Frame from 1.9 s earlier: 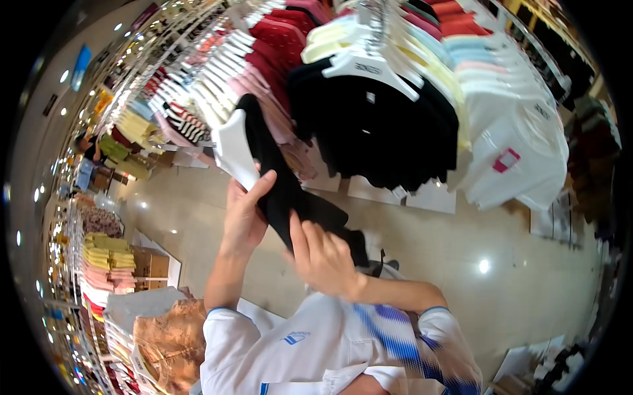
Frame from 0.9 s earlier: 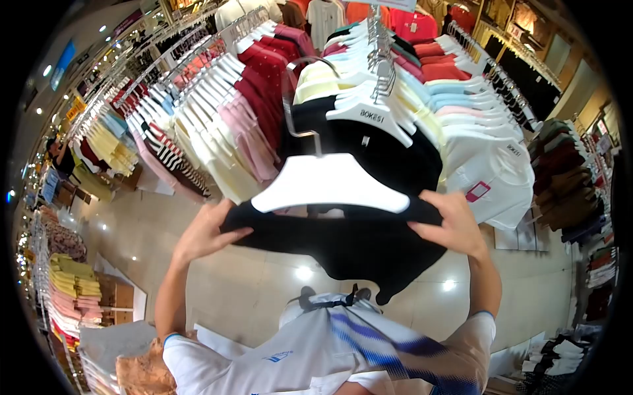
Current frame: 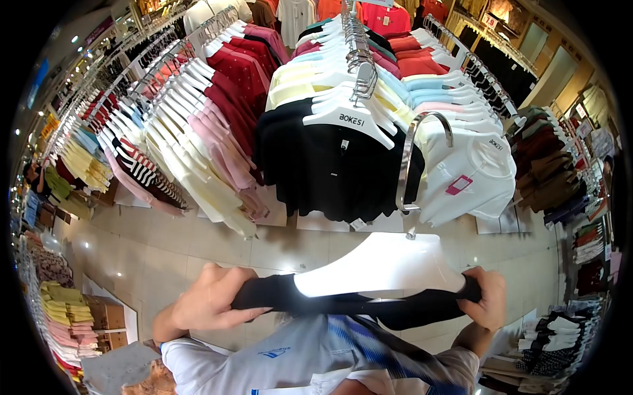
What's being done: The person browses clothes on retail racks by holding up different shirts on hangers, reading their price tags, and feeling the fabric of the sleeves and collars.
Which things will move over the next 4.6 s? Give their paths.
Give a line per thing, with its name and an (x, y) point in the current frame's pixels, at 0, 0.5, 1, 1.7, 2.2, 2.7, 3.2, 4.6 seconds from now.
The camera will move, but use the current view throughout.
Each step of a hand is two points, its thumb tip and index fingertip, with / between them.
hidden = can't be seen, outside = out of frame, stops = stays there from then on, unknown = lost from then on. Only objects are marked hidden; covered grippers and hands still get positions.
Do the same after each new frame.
black T-shirt with white lettering on a white hanger: (366, 304) (329, 269) (288, 279) (311, 231) (353, 188) stops
left hand: (270, 311)/(257, 281) (272, 295)/(268, 280) (293, 303)/(280, 292) (336, 279)/(326, 267) (318, 269)/(310, 270) (306, 261)/(298, 262) (306, 247)/(300, 247) (343, 253)/(342, 241)
right hand: (457, 300)/(464, 279) (383, 234)/(386, 219) (285, 292)/(288, 260) (357, 217)/(356, 198) (394, 138)/(384, 138) (381, 142)/(372, 139) (383, 146)/(376, 141) (365, 230)/(362, 232)

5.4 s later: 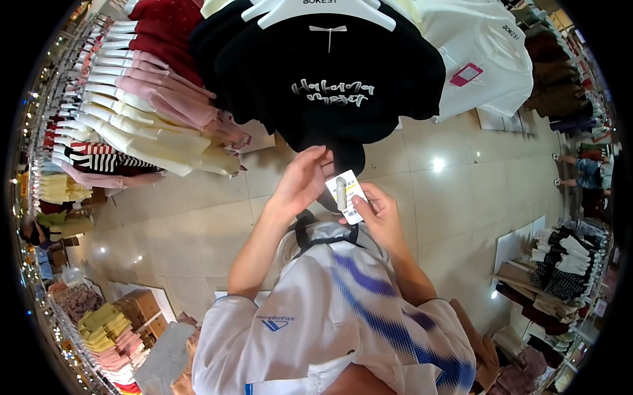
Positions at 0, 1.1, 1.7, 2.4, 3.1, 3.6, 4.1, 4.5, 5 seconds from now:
black T-shirt with white lettering on a white hanger: (331, 91) (332, 97) (331, 99) (332, 95) (328, 95) (323, 97) (322, 101) (318, 99) (308, 108)
left hand: (319, 144)/(332, 149) (350, 198)/(346, 185) (342, 199)/(345, 183) (293, 185)/(295, 173) (329, 165)/(324, 159) (337, 164)/(327, 160) (343, 184)/(335, 171) (280, 160)/(279, 161) (272, 164)/(266, 156)
right hand: (353, 197)/(346, 191) (363, 193)/(352, 193) (368, 195)/(349, 192) (437, 160)/(420, 152) (364, 173)/(370, 157) (344, 158)/(337, 149) (331, 139)/(334, 155) (341, 149)/(343, 134) (349, 122)/(333, 130)

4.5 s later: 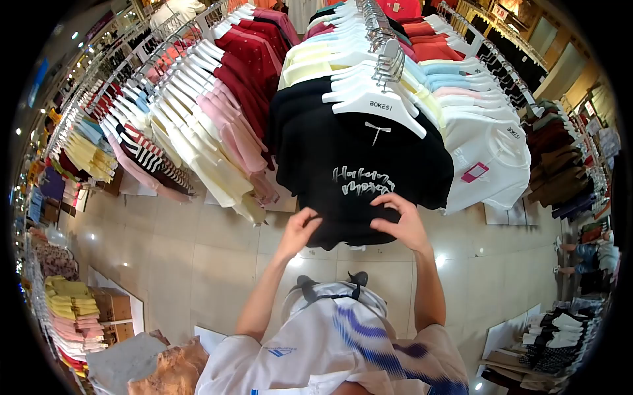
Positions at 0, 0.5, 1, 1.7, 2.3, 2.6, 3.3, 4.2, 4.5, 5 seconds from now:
black T-shirt with white lettering on a white hanger: (363, 180) (359, 184) (357, 182) (357, 184) (356, 189) (356, 192) (363, 190) (366, 197) (366, 196) (369, 192)
left hand: (321, 218)/(319, 219) (324, 217)/(319, 211) (314, 182)/(311, 183) (310, 180)/(309, 185) (296, 182)/(295, 186) (276, 185)/(274, 189) (283, 230)/(278, 228) (351, 220)/(344, 223) (333, 206)/(328, 207) (341, 235)/(338, 224)
right hand: (374, 219)/(377, 208) (384, 200)/(371, 204) (369, 197)/(363, 191) (375, 192)/(365, 191) (372, 214)/(370, 214) (380, 222)/(382, 221) (379, 221)/(371, 229) (396, 240)/(394, 238) (394, 236)/(389, 239) (393, 230)/(384, 225)

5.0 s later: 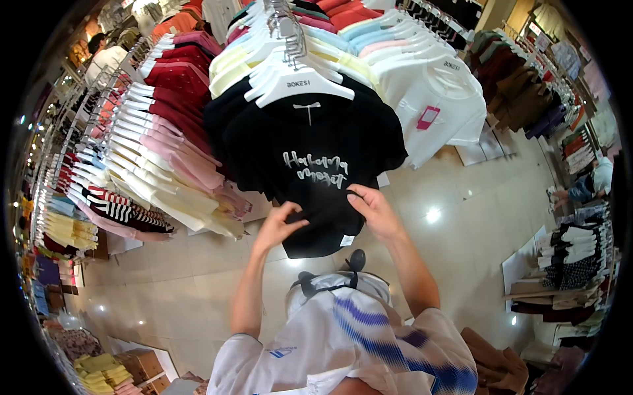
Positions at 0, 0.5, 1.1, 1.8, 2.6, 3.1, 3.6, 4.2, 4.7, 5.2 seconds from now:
black T-shirt with white lettering on a white hanger: (315, 169) (314, 167) (313, 160) (310, 155) (305, 155) (307, 158) (307, 155) stops
left hand: (306, 220)/(299, 210) (295, 235)/(293, 229) (301, 209)/(298, 198) (312, 205)/(302, 199) (270, 196)/(270, 204) (294, 190)/(291, 196) (295, 206)/(291, 206) (277, 209)/(277, 214) (278, 207)/(277, 211) (306, 213)/(298, 202)
right hand: (348, 197)/(338, 196) (369, 172)/(355, 165) (357, 200)/(358, 200) (321, 185)/(312, 185) (339, 148)/(340, 156) (334, 183)/(328, 171) (304, 175)/(308, 178) (326, 148)/(326, 154) (329, 152)/(330, 158) (302, 204)/(304, 199)

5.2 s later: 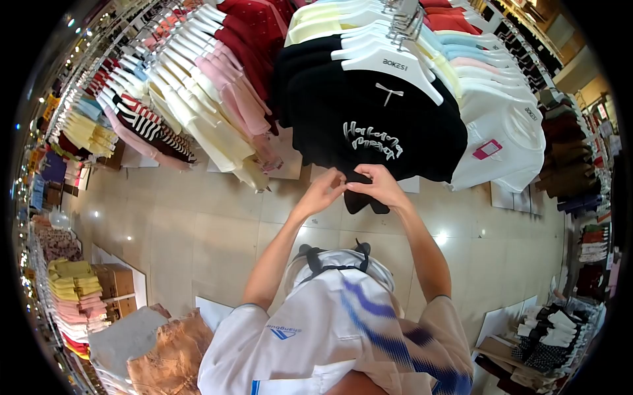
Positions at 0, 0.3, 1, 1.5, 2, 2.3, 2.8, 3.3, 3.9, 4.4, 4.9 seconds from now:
cream long-sleeve top on a white hanger: (193, 126) (193, 126) (193, 126) (193, 126) (191, 128) (185, 125) (197, 124) (174, 122) (159, 125) (178, 121) (174, 126)
left hand: (346, 195)/(343, 180) (348, 193)/(345, 184) (325, 213)/(316, 202) (270, 231)/(264, 230) (242, 223)/(241, 225) (191, 167)/(194, 171) (145, 94)/(138, 83) (145, 98)/(141, 93) (141, 93)/(139, 67) (155, 81)/(151, 61) (156, 83)/(156, 63)
right hand: (351, 185)/(354, 181) (356, 189)/(359, 178) (351, 189)/(354, 181) (239, 173)/(242, 152) (237, 146)/(237, 147) (239, 148)/(243, 148) (203, 124)/(202, 109) (180, 108)/(179, 91) (159, 114)/(162, 98) (181, 82)/(193, 73) (174, 86)/(190, 70)

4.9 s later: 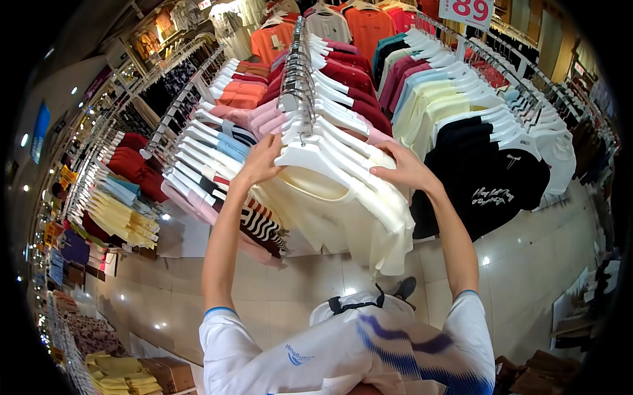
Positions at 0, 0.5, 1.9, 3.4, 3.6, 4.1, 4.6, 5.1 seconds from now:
left hand: (286, 162)/(283, 135) (292, 158)/(286, 133) (334, 245)/(328, 238) (363, 259)/(368, 252) (370, 254)/(373, 250) (358, 247)/(363, 242) (358, 238)/(357, 238) (358, 220)/(362, 230)
right hand: (373, 170)/(375, 150) (381, 158)/(381, 137) (404, 222)/(414, 216) (366, 254)/(373, 245) (359, 260)/(367, 245) (381, 241)/(381, 230) (385, 235)/(385, 243) (384, 246)/(386, 239)

